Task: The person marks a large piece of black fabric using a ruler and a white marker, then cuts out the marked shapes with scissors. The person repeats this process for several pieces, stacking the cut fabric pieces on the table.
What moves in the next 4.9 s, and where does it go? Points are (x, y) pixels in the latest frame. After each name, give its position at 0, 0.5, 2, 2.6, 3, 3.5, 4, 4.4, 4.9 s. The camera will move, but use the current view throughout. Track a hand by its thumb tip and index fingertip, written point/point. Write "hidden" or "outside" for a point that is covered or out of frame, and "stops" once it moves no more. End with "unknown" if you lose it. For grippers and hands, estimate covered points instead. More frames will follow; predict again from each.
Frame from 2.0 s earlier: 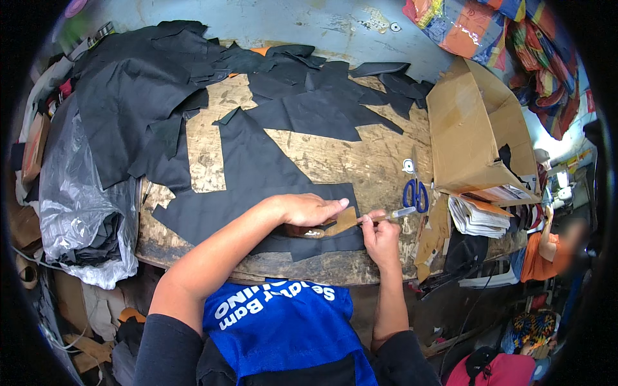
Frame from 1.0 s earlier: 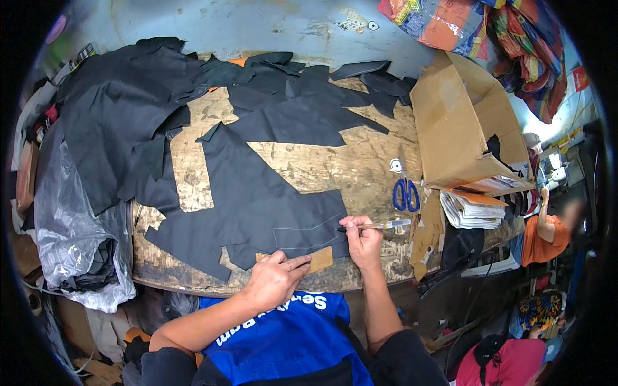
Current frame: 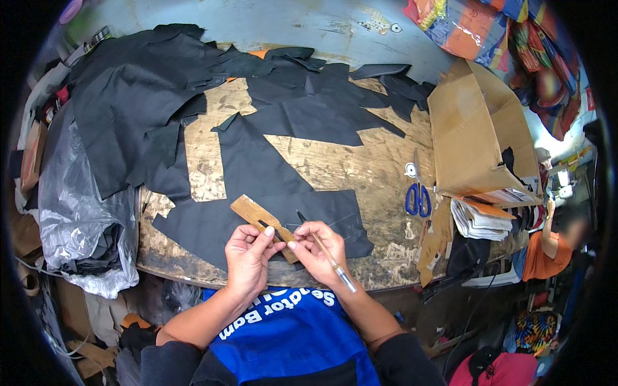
brown cardboard template with slot: (266, 223) (278, 206) (341, 193) (369, 184) (392, 167) (274, 223) (273, 220) (259, 224) (300, 218)
clear marking pen with black tip: (326, 252) (322, 212) (352, 219) (389, 217) (409, 203) (327, 229) (376, 185) (304, 211) (260, 214)
long jagged black fabric piece: (222, 227) (222, 227) (236, 222) (249, 224) (275, 222) (293, 235) stops
curved black fabric scrap: (169, 176) (169, 176) (169, 176) (170, 185) (183, 189) stops
left hand: (265, 229)/(256, 229) (240, 218)/(234, 206) (174, 222)/(163, 222) (174, 237)/(172, 214) (202, 245)/(201, 214) (203, 235)/(193, 217) (308, 279)/(299, 238) (310, 280)/(298, 238) (314, 280)/(303, 236)
right hand: (293, 244)/(300, 227) (302, 205)/(302, 196) (333, 213)/(358, 194) (358, 203)/(377, 188) (385, 187)/(401, 176) (292, 225)/(299, 211) (348, 170)/(340, 163) (270, 221)/(271, 218) (238, 232)/(243, 229)

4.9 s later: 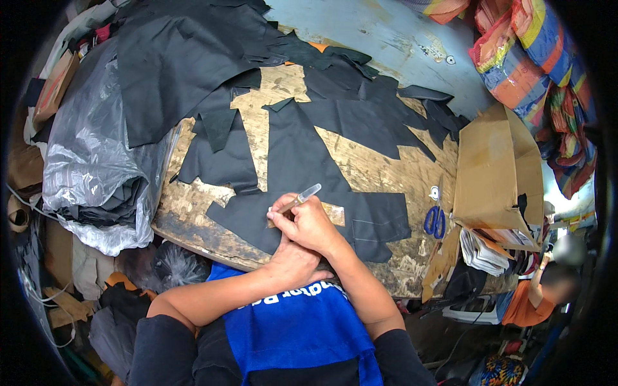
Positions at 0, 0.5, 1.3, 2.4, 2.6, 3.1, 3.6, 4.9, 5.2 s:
brown cardboard template with slot: (330, 213) (327, 214) (302, 208) (305, 215) (299, 215) (292, 216) (271, 227) (330, 135) (330, 135)
clear marking pen with black tip: (297, 201) (296, 197) (376, 204) (303, 226) (361, 216) (375, 227) (368, 226) (444, 216) hidden
long jagged black fabric piece: (352, 224) (352, 224) (352, 224) (352, 224) (352, 224) (352, 224) (352, 224) (352, 224) (319, 219)
left hand: (330, 276)/(328, 232) (328, 276)/(330, 231) (332, 263)/(325, 223) (345, 193)/(321, 204) (344, 193)/(319, 211) (309, 262)/(311, 231) (286, 278)/(288, 245) (308, 150)/(289, 131) (244, 209)/(219, 200)
right hand: (272, 214)/(277, 212) (273, 204)/(277, 204) (349, 199)/(351, 204) (284, 226)/(288, 224) (333, 216)/(337, 219) (345, 214)/(343, 217) (342, 215)/(343, 218) (428, 223)/(435, 221) (413, 232)/(413, 220)

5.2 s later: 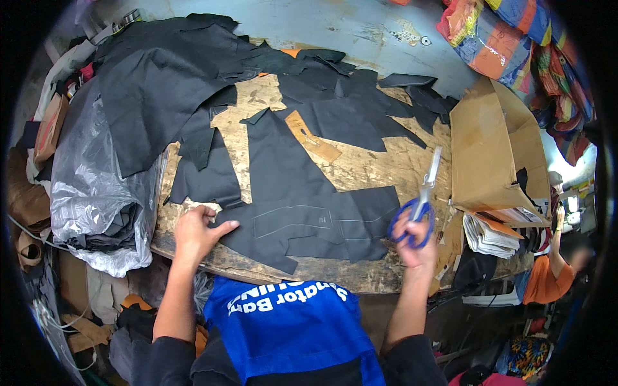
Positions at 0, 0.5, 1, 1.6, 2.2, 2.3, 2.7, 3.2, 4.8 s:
clear marking pen with black tip: hidden hidden hidden hidden hidden hidden (435, 176) (452, 138) (366, 236)
blue-handled scissors: (423, 198) (305, 205) (294, 194) (407, 188) (427, 194) (426, 195) (419, 205) stops
long jagged black fabric piece: (304, 224) (286, 227) (295, 223) (299, 218) stops
curved black fabric scrap: (206, 179) (215, 157) (218, 152) (235, 153) (250, 147) (226, 138) (210, 134) stops
left hand: (234, 222)/(211, 216) (245, 215)/(247, 182) (245, 219)/(263, 178) (224, 207)/(220, 158) (220, 150)/(216, 145) (201, 138)/(196, 127) (200, 162)/(195, 148) (203, 163)/(197, 152) (201, 168)/(197, 157)
right hand: (407, 225)/(406, 212) (319, 235)/(327, 196) (313, 225)/(310, 194) (396, 201)/(407, 205) (419, 190)/(430, 198) (424, 186)/(435, 195) (427, 175)/(434, 183) (447, 142)/(445, 144) (332, 226)/(335, 225)

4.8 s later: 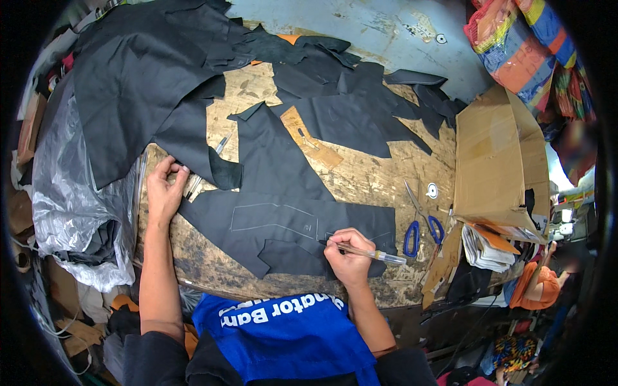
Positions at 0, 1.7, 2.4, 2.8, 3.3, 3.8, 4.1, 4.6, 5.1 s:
brown cardboard template with slot: (308, 140) (308, 140) (308, 140) (308, 140) (306, 137) (321, 160) (395, 186) (443, 261) hidden
clear marking pen with black tip: (365, 252) (435, 357) (538, 211) (551, 156) (325, 164) (365, 218) (403, 227) (443, 274) (401, 247)
clear marking pen with black tip: (214, 154) (214, 154) (214, 154) (214, 154) (218, 154) (281, 165) (318, 188) (355, 209) (290, 191)
long jagged black fabric piece: (290, 230) (290, 230) (494, 172) (524, 165) hidden hidden hidden hidden hidden
triangular black fabric piece: (273, 162) (273, 162) (273, 162) (273, 162) (273, 162) (273, 162) (273, 162) (294, 199) (240, 212)
bunch of brown cardboard patterns: (442, 265) (442, 265) (442, 265) (442, 265) (442, 265) (442, 265) (442, 265) (437, 273) (425, 230)
left hand: (184, 170)/(180, 157) (187, 168)/(183, 169) (187, 166)/(184, 166) (199, 156)/(191, 155) (213, 159)/(198, 144) (276, 164)/(275, 166) (308, 186)/(307, 187) (344, 212)/(338, 203) (281, 193)/(273, 189)
right hand: (328, 239)/(332, 238) (447, 337)/(456, 332) (527, 151)/(529, 146) (552, 137)/(550, 142) (319, 163)/(332, 146) (335, 204)/(345, 181) (386, 208)/(404, 191) (441, 262)/(454, 259) (399, 232)/(421, 226)

